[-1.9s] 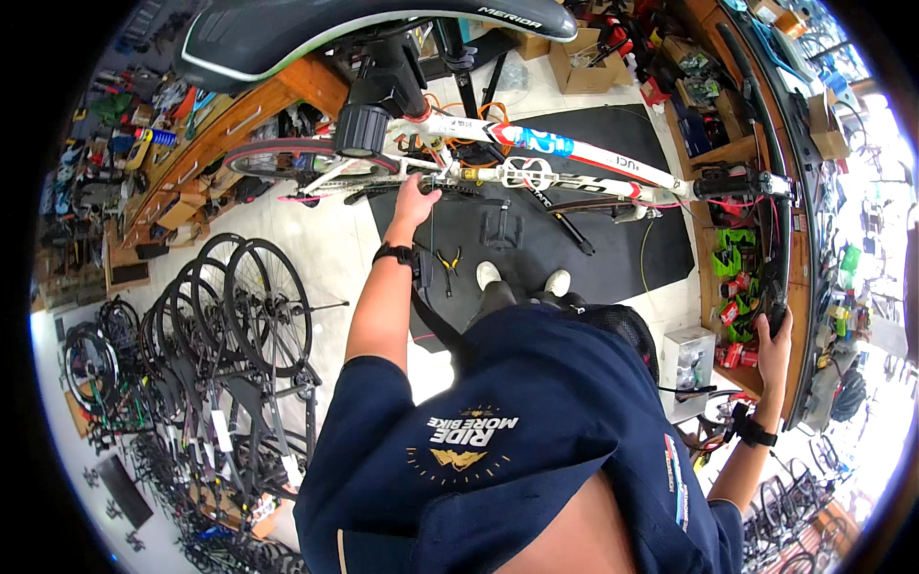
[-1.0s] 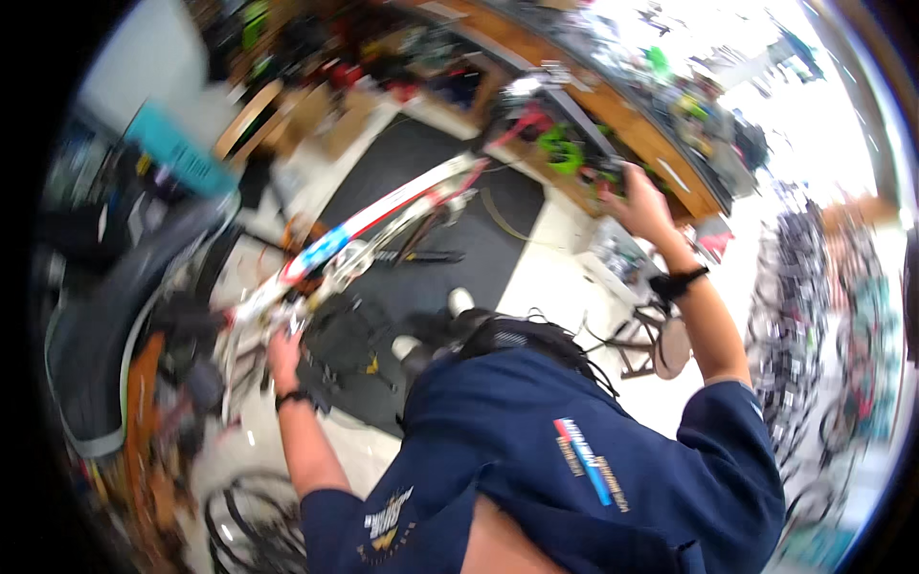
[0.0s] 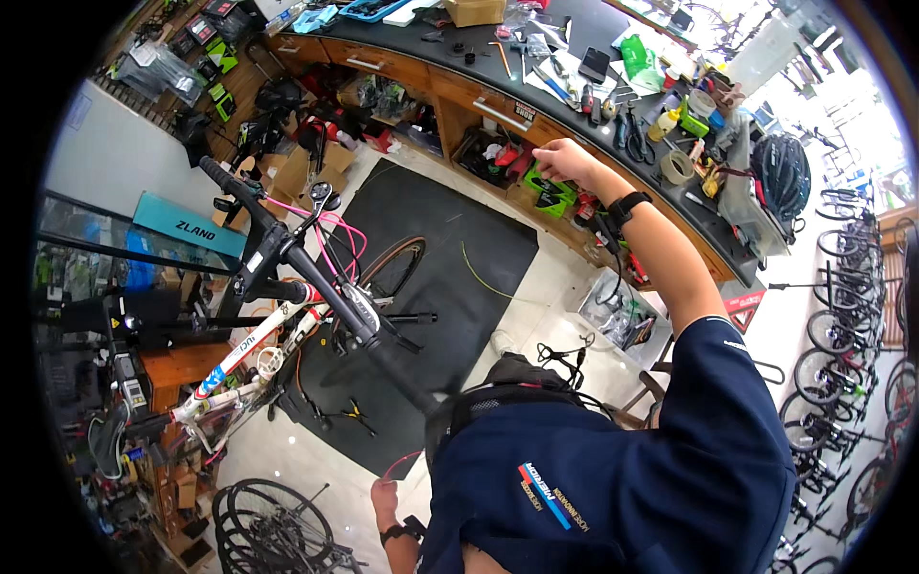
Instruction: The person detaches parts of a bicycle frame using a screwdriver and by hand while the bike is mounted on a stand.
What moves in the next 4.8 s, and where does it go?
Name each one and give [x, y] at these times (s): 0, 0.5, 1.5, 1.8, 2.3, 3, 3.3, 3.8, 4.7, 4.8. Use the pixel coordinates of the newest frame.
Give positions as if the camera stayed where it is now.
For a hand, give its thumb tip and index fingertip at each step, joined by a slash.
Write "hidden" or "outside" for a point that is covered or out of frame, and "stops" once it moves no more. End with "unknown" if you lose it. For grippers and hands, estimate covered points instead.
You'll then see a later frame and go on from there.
orange screwdriver: [504, 60] [504, 60] [480, 15] [374, 298] [270, 503] [266, 417] [268, 412] stops
left hand: [394, 481]/[389, 477] [439, 486]/[436, 481] [428, 500]/[419, 498] [328, 530]/[319, 522] [235, 497]/[239, 485] [251, 398]/[255, 395] [255, 394]/[259, 392] [255, 393]/[262, 396] [250, 396]/[256, 398] [249, 401]/[254, 401]
right hand: [538, 153]/[539, 161] [517, 92]/[526, 92] [492, 27]/[492, 34] [445, 277]/[427, 268] [302, 517]/[302, 511] [278, 475]/[278, 457] [297, 483]/[304, 460] [313, 479]/[321, 461] [314, 470]/[320, 455] [313, 471]/[320, 456]

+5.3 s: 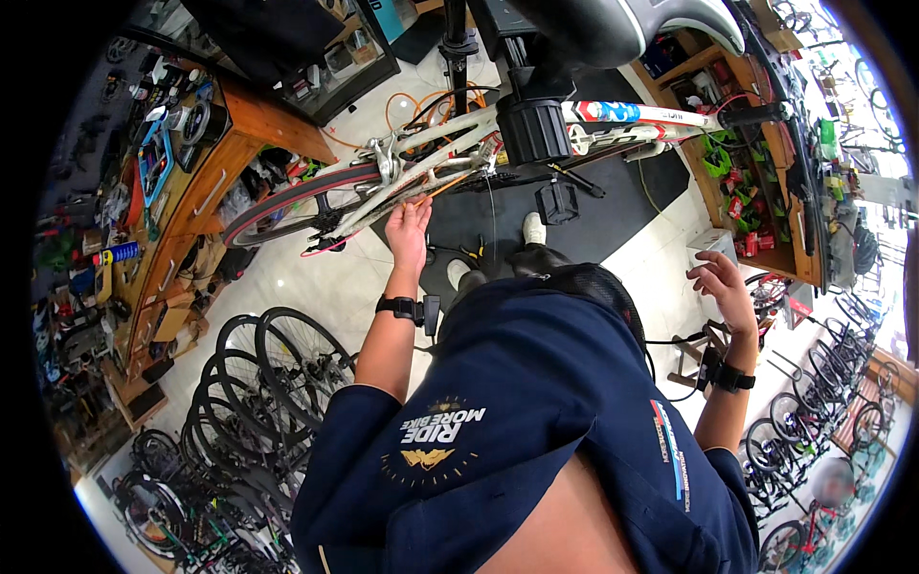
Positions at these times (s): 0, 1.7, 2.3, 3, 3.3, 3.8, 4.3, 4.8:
right hand: [703, 270]/[698, 258] [690, 284]/[687, 272] [656, 262]/[656, 249] [489, 179]/[491, 189] [492, 181]/[492, 189] stops

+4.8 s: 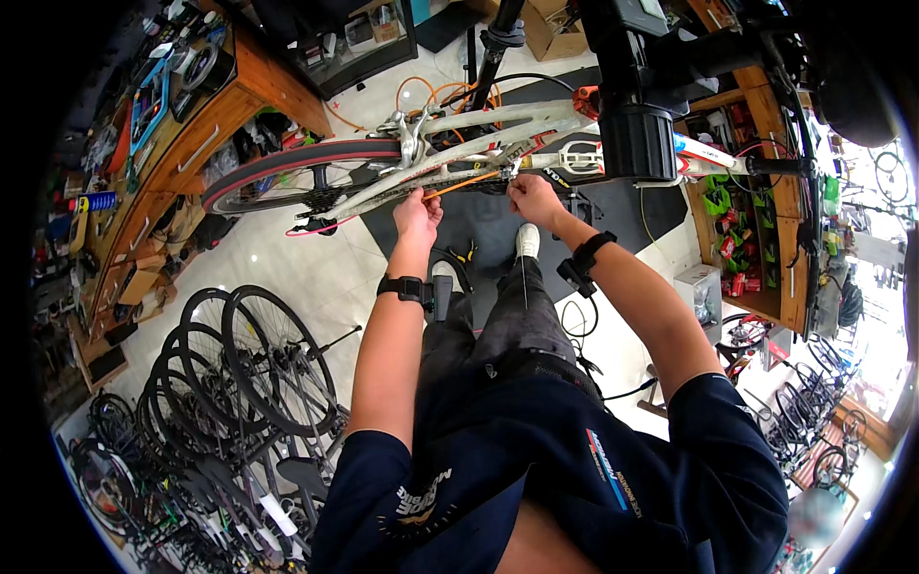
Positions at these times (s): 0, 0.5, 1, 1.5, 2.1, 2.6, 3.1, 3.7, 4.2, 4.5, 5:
orange screwdriver: [458, 187] [464, 182] [464, 183] [462, 184] [463, 185] [466, 185] [463, 185] [465, 183] [457, 183] [456, 182] [448, 211]
left hand: [419, 186]/[431, 190] [420, 186]/[426, 189] [419, 187]/[426, 191] [431, 191]/[435, 190] [413, 184]/[431, 190] [410, 186]/[428, 193] [419, 188]/[426, 197] [429, 191]/[428, 201] [419, 185]/[425, 196] [422, 188]/[425, 199] [412, 211]/[411, 224]

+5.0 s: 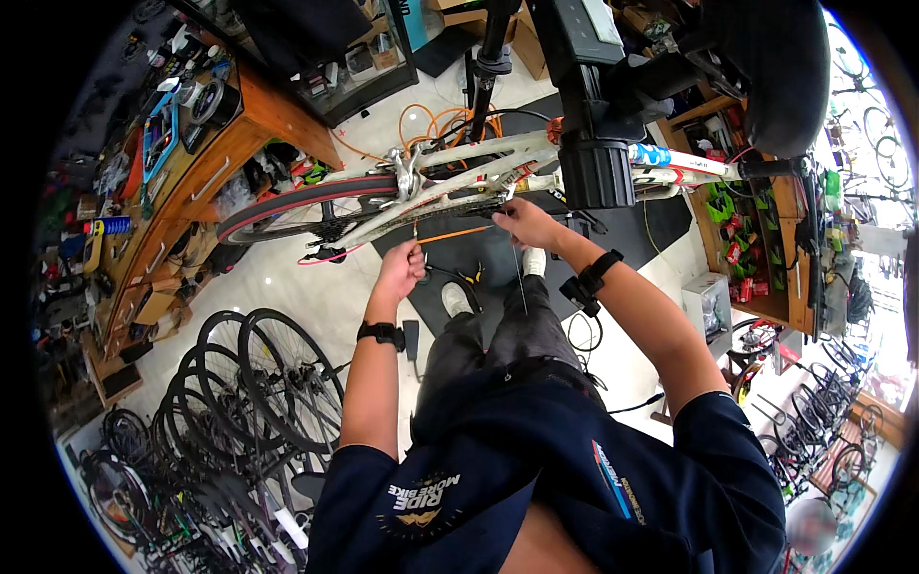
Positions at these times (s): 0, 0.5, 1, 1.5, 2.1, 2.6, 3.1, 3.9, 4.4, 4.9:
orange screwdriver: [451, 235] [502, 231] [486, 235] [486, 244] [484, 238] [484, 227] [501, 282] [708, 311] [806, 237] [818, 207]
left hand: [416, 237]/[416, 250] [478, 208]/[491, 216] [482, 194]/[489, 207] [484, 203]/[489, 208] [487, 226]/[478, 203] [486, 213]/[484, 197] [498, 261]/[499, 251] [706, 301]/[708, 292] [602, 260]/[594, 251] [616, 375]/[603, 373]
right hand: [494, 218]/[504, 222] [520, 252]/[530, 254] [588, 276]/[593, 278] [616, 308]/[618, 315] [624, 335]/[625, 341] [642, 369]/[642, 375] [668, 367]/[666, 370] [718, 338]/[714, 335] [799, 249]/[799, 255] [813, 207]/[809, 205]

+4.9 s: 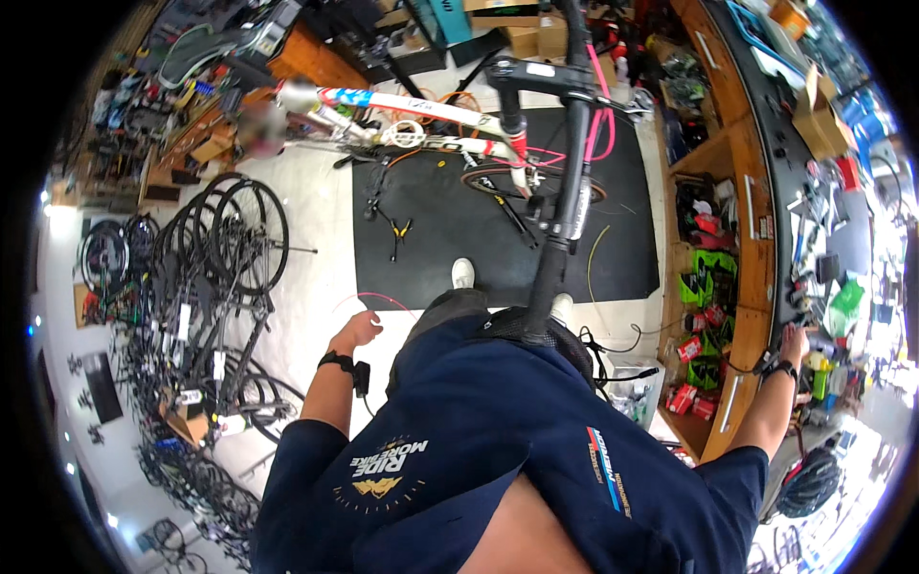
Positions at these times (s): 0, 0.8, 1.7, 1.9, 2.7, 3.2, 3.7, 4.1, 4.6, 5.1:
black bicycle handlebar: [580, 86] [580, 86] [607, 76] [614, 88] [554, 77] [587, 84] [518, 74] [523, 80] [647, 103] [678, 119]
black bicycle pedal and crank: hidden [389, 175] [393, 188] [351, 176] [416, 200] [319, 167] [429, 202] [350, 181] [413, 190] [367, 184]
left hand: [381, 329]/[377, 323] [404, 189]/[391, 178] [388, 193]/[390, 193] [349, 179]/[348, 180] [412, 205]/[409, 204] [311, 175]/[311, 174] [419, 203]/[417, 204] [342, 186]/[339, 184] [390, 195]/[391, 194] [355, 187]/[355, 187]
right hand: [801, 326]/[797, 321] [653, 52]/[681, 48] [630, 11]/[640, 2] [651, 17]/[649, 6] [608, 14]/[615, 10] [620, 15]/[628, 13] [577, 15]/[592, 3] [578, 16]/[600, 8] [671, 26]/[676, 19] [684, 36]/[696, 37]

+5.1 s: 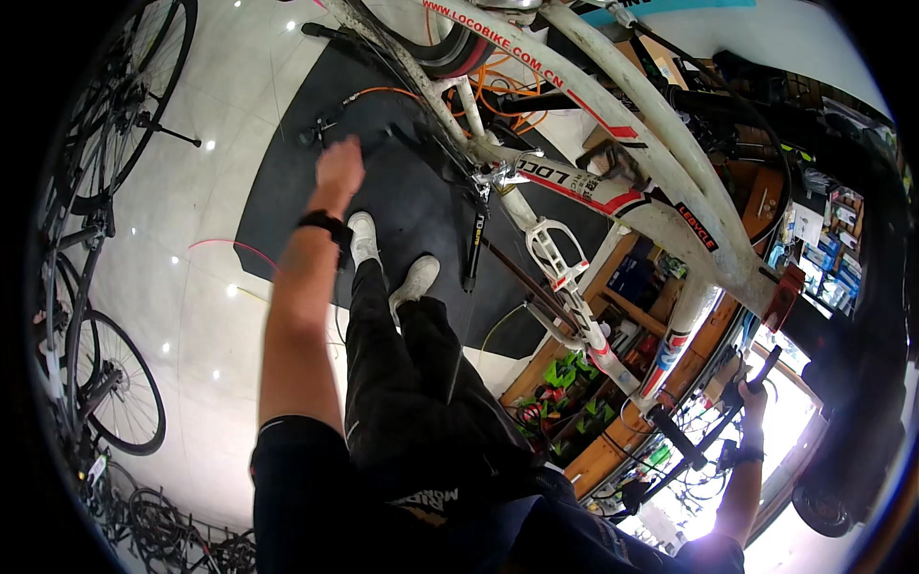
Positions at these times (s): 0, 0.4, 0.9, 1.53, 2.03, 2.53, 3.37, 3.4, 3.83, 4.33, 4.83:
black bicycle pedal and crank: [365, 143] [389, 173] [432, 233] [375, 148] [449, 270] stops
left hand: [355, 152]/[353, 148] [380, 197]/[354, 181] [432, 243]/[427, 232] [369, 198]/[355, 167] [389, 324]/[387, 306] [298, 294]/[295, 291] [615, 471]/[614, 464] [619, 474]/[616, 468] [589, 565]/[595, 541] [589, 556]/[598, 535] [579, 554]/[588, 540]
right hand: [743, 381]/[744, 383] [741, 380]/[742, 382] [747, 389]/[747, 387] [749, 393]/[750, 377] [746, 397]/[750, 382] [701, 534]/[701, 523] [740, 442]/[737, 446] [745, 444]/[742, 449] [682, 437]/[678, 442] [638, 437]/[633, 443] [644, 447]/[651, 446]

